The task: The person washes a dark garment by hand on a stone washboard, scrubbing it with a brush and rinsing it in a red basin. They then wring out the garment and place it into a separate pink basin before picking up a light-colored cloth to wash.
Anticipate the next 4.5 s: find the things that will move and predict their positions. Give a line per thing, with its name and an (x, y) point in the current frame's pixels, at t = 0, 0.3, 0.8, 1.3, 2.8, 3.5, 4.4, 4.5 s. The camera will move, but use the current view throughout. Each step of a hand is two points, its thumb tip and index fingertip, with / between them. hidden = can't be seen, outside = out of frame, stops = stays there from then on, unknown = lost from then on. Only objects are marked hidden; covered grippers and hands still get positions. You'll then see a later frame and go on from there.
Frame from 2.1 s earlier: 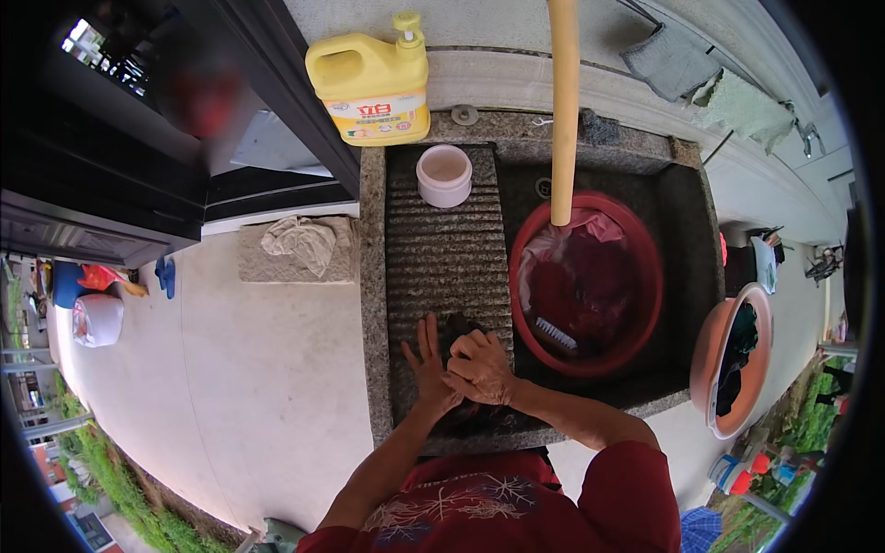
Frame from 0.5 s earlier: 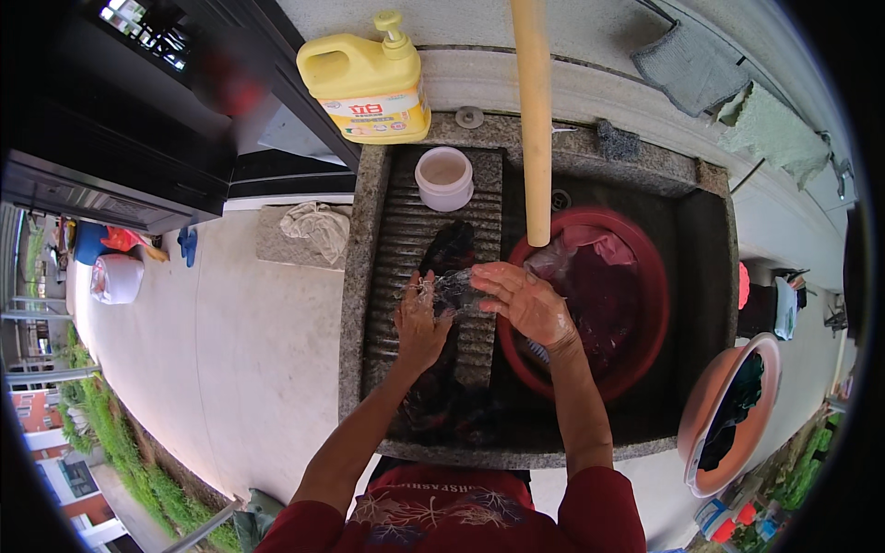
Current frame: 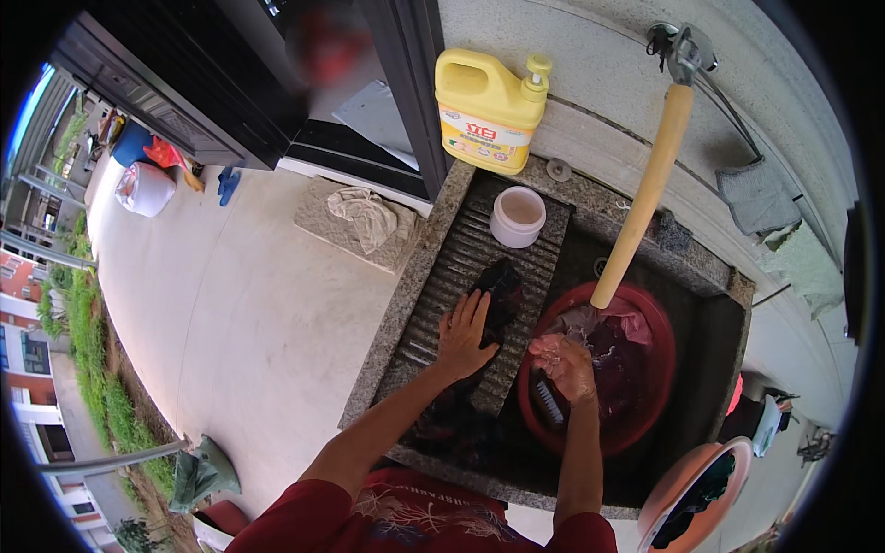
dark wet garment: (473, 353) (475, 365) (498, 330) (493, 317) (480, 377) (476, 407) (478, 388) (475, 390)
left hand: (495, 348)/(486, 295) (495, 374)/(477, 322) (500, 365)/(478, 321) (508, 365)/(478, 319) (482, 380)/(467, 332) (487, 374)/(465, 328) stops
right hand: (563, 348)/(546, 335) (493, 289)/(503, 269) (493, 256)/(498, 259) (490, 259)/(505, 251) (505, 289)/(512, 291) (472, 338)/(478, 338) (506, 294)/(511, 300) (497, 311)/(503, 317)

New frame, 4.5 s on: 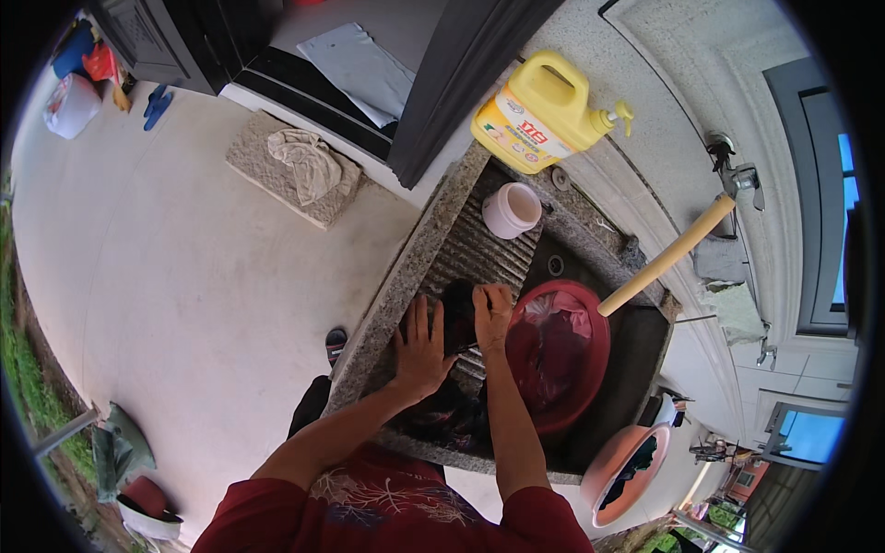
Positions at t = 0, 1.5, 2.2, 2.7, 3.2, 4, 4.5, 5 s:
dark wet garment: (451, 371) (457, 364) (443, 356) (434, 362) (474, 350) (422, 358) (447, 339) (444, 328)
left hand: (457, 354)/(444, 305) (480, 324)/(478, 310) (470, 315)/(480, 279) (440, 336)/(445, 316) (464, 316)/(453, 309) (419, 353)/(417, 326) (431, 344)/(419, 329) (433, 325)/(426, 315)
right hand: (477, 294)/(478, 300) (532, 333)/(512, 326) (525, 326)/(512, 312) (457, 355)/(481, 327) (522, 349)/(533, 331) (432, 320)/(441, 320) (479, 270)/(491, 256) (489, 227)/(492, 224)

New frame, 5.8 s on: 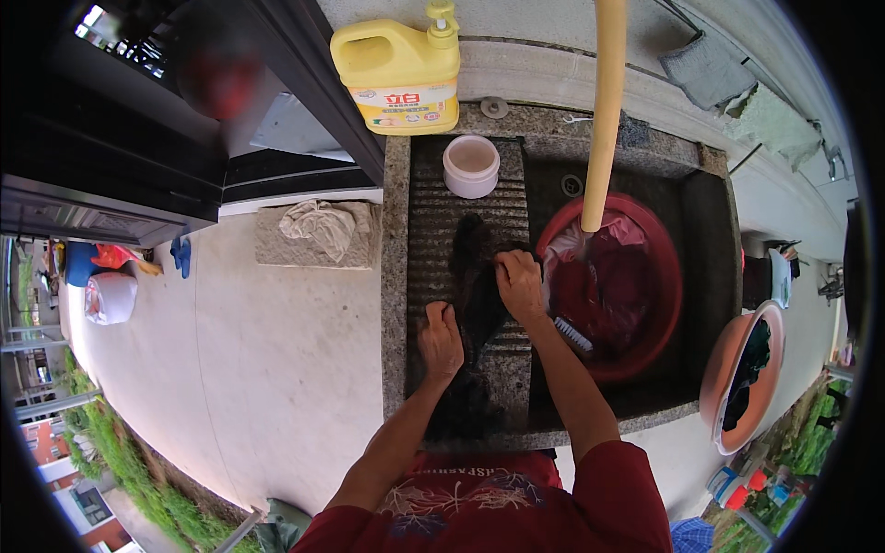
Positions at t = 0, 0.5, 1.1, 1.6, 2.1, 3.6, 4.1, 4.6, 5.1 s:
dark wet garment: (476, 321) (477, 324) (475, 313) (469, 314) (477, 311) (471, 322) (471, 321) (469, 322) (464, 338)
scrub brush with white bristles: (573, 336) (573, 336) (573, 336) (573, 336) (573, 336) (573, 336) (573, 336) (580, 317) (469, 323)
left hand: (447, 309)/(444, 307) (442, 303)/(437, 302) (452, 347)/(442, 341) (471, 358)/(457, 346) (462, 320)/(448, 311) (457, 315)/(444, 305) (465, 349)/(435, 320) (461, 348)/(437, 320) (472, 375)/(468, 359)
right hand: (496, 270)/(495, 261) (513, 313)/(526, 288) (518, 251)/(521, 224) (483, 279)/(496, 245) (475, 199)/(473, 176) (485, 340)/(484, 319) (521, 276)/(527, 255) (581, 319)/(584, 287) (469, 313)/(461, 286)

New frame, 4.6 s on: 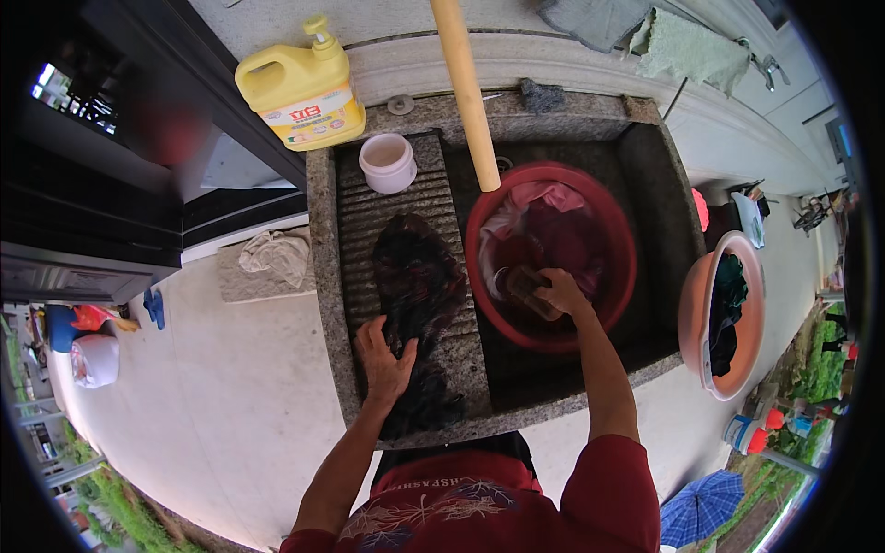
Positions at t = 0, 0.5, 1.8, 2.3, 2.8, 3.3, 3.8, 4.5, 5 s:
dark wet garment: (418, 315) (413, 331) (435, 321) (434, 314) (427, 314) (429, 320) (429, 325) (428, 315) (429, 312)
scrub brush with white bristles: (532, 292) (407, 305) (416, 235) (429, 216) (448, 227) (430, 225) (434, 231) (472, 208) (477, 238)
left hand: (414, 342)/(385, 318) (429, 366)/(420, 350) (450, 410)/(457, 391) (451, 410)/(456, 394) (437, 389)/(418, 371) (431, 403)/(417, 404) (423, 391)/(412, 398) (403, 397)/(392, 410) (427, 378)/(408, 374)
right hand: (539, 295)/(535, 264) (413, 304)/(398, 278) (410, 256)/(393, 229) (423, 236)/(409, 208) (437, 249)/(426, 218) (420, 245)/(409, 216) (429, 249)/(417, 221) (448, 227)/(444, 197) (454, 236)/(448, 212)

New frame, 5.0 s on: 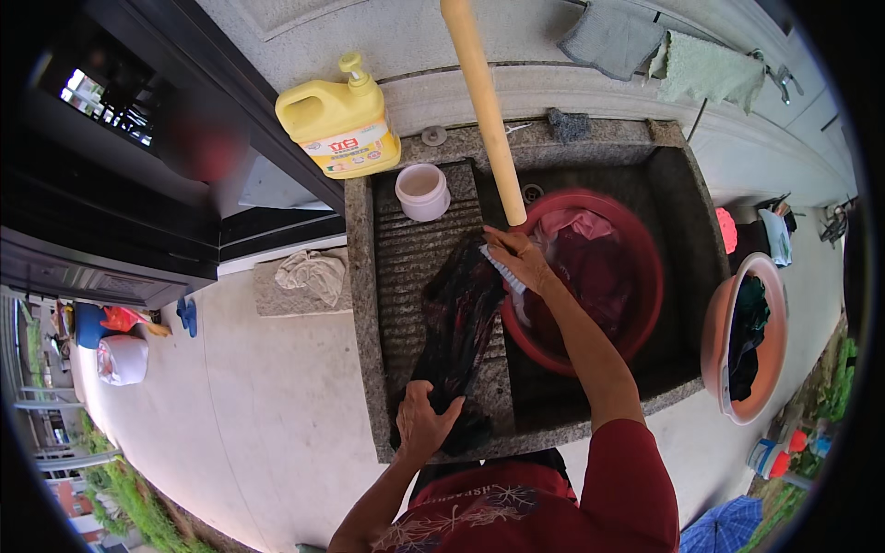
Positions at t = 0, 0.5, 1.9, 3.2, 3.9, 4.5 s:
dark wet garment: (456, 336) (470, 341) (441, 339) (467, 314) (464, 337) (469, 325)
scrub brush with white bristles: (503, 265) (513, 295) (475, 254) (432, 352) (466, 239) (549, 279)
left hand: (452, 399)/(435, 394) (451, 363)/(448, 360) (405, 390)/(400, 385) (432, 386)/(417, 381) (427, 385)/(419, 378) (430, 382)/(417, 366)
right hand: (482, 263)/(476, 240) (505, 280)/(496, 262) (466, 261)/(474, 230) (430, 351)/(408, 328) (454, 256)/(455, 225) (537, 274)/(545, 252)

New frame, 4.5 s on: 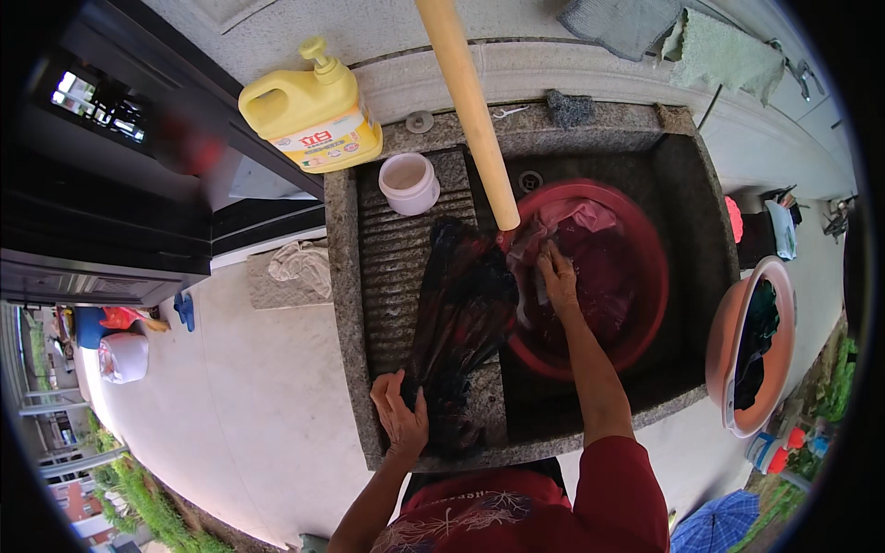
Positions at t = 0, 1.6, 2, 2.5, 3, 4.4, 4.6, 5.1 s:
dark wet garment: (458, 329) (448, 342) (450, 335) (442, 329) (422, 331) (415, 338) (418, 349) (439, 403)
scrub brush with white bristles: (545, 274) (447, 245) (481, 251) (480, 258) (533, 288) (538, 303) (527, 294) (473, 266)
left hand: (418, 389)/(403, 374) (415, 385)/(416, 364) (415, 390)/(418, 372) (418, 364)/(413, 353) (422, 359)/(416, 347) (453, 359)/(441, 347) (423, 364)/(424, 360) (404, 388)/(410, 379)
right hand: (532, 270)/(541, 245) (437, 261)/(436, 230) (467, 269)/(467, 238) (481, 242)/(480, 216) (520, 287)/(530, 265) (533, 313)/(535, 288) (510, 300)/(514, 274) (400, 264)/(398, 238)

